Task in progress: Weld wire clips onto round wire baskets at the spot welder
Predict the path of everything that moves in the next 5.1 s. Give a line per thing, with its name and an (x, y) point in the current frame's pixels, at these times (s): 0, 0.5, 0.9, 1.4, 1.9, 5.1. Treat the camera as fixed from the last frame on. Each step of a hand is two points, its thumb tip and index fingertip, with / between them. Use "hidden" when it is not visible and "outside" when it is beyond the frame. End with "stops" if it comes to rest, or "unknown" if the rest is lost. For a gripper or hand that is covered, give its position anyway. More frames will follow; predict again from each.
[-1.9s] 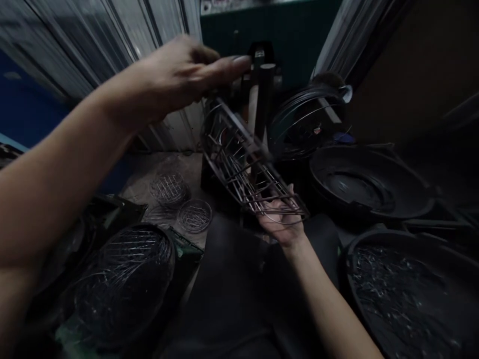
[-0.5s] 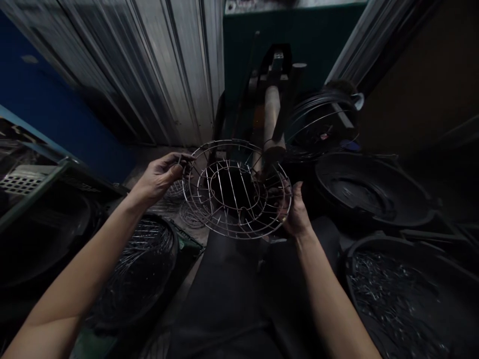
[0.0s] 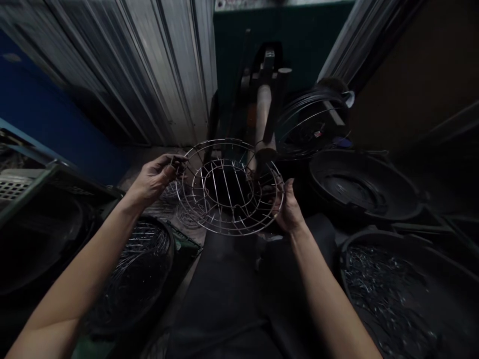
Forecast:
round wire basket with grate: (230, 186) (235, 190) (233, 214) (258, 222) (275, 237) hidden
left hand: (176, 167)/(185, 162) (182, 175)/(184, 163) (227, 196)/(219, 173) (337, 217)/(303, 215) (312, 200)/(290, 201) (229, 239)/(234, 220)
right hand: (291, 175)/(267, 171) (303, 195)/(298, 184) (210, 220)/(224, 213) (320, 248)/(299, 226) unknown

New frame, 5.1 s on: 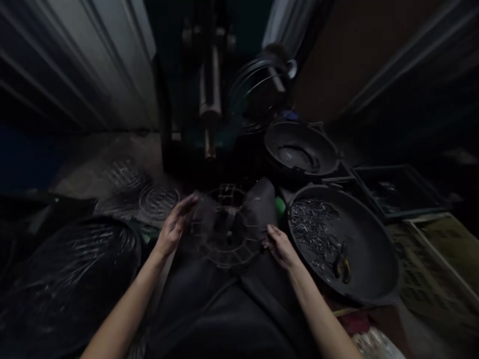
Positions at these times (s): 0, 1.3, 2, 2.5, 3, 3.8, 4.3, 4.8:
thin wire ring: hidden hidden hidden hidden (270, 237) (227, 228) stops
left hand: (185, 219)/(191, 199) (204, 210)/(202, 205) (201, 208)/(199, 204) (202, 213)/(197, 205) (178, 207)/(195, 201) (192, 214)/(195, 205) (193, 211)/(197, 206) (194, 213)/(197, 209)
right hand: (265, 224)/(260, 232) (265, 85)/(261, 84) unknown

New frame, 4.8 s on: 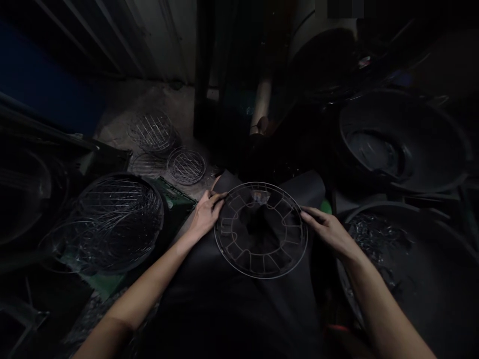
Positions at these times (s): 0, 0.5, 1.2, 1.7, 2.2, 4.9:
round spoked wire basket frame: (261, 230) (258, 238) (263, 237) (229, 224) (227, 219) (271, 255)
thin wire ring: (261, 229) (258, 236) (264, 234) (229, 222) (227, 218) (271, 253)
left hand: (223, 201)/(227, 195) (227, 207)/(229, 202) (225, 206)/(224, 203) (197, 204)/(192, 202) (197, 200)/(193, 201) (228, 220)/(224, 225)
right hand: (300, 214)/(294, 211) (304, 224)/(294, 217) (315, 237)/(305, 224) (266, 212)/(260, 206) (259, 227)/(258, 222) (335, 293)/(315, 274)

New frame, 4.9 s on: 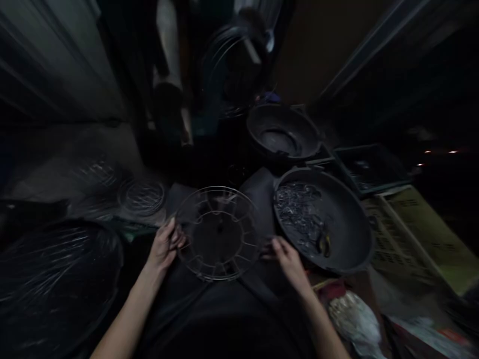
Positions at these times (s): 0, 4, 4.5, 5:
round spoked wire basket frame: (220, 234) (217, 204) (212, 227) (209, 227)
thin wire ring: (220, 232) (217, 203) (212, 227) (209, 227)
right hand: (267, 238)/(258, 236) (243, 199)/(239, 195) (249, 203)/(244, 199) (249, 204)/(245, 199)

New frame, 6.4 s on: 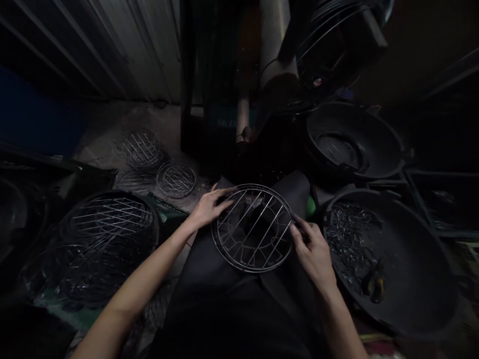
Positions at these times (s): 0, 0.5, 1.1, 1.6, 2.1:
right hand: (293, 225)/(289, 214) (292, 239)/(294, 224) (285, 241)/(292, 227) (279, 256)/(287, 236) (281, 258)/(289, 238)

